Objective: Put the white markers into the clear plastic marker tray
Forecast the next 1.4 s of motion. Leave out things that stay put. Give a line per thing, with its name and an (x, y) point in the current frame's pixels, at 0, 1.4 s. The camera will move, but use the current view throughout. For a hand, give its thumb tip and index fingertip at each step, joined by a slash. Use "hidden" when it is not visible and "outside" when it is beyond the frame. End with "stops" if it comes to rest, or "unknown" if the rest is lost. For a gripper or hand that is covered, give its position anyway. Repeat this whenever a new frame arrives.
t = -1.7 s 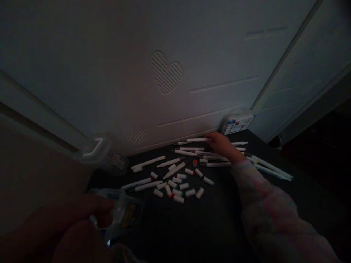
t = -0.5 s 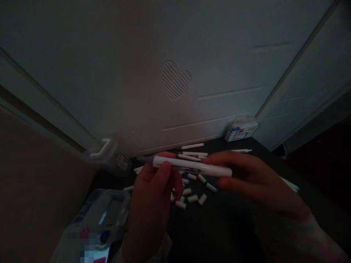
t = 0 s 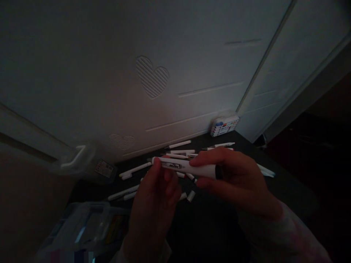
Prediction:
white marker with dark tip: (185, 167) (216, 102)
left hand: (159, 158)/(166, 169) (149, 164)/(147, 159)
right hand: (197, 183)/(189, 165) (232, 118)/(224, 122)

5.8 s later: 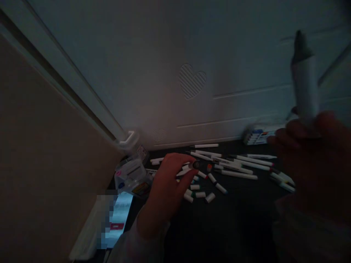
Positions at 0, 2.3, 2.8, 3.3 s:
white marker with dark tip: (306, 91) (208, 154) (207, 163) (207, 162)
white marker cap with dark end: (196, 165) (169, 143) (165, 143) (164, 144)
left hand: (193, 170)/(194, 163) (163, 140)/(160, 138) (154, 142)/(156, 137) (157, 144)/(158, 138)

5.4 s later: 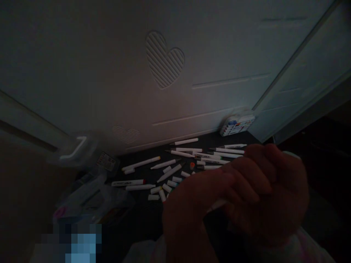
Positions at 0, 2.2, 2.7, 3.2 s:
white marker with dark tip: (222, 202) hidden hidden (285, 130)
clear plastic marker tray: (93, 205) (95, 231) (219, 197) (202, 185)

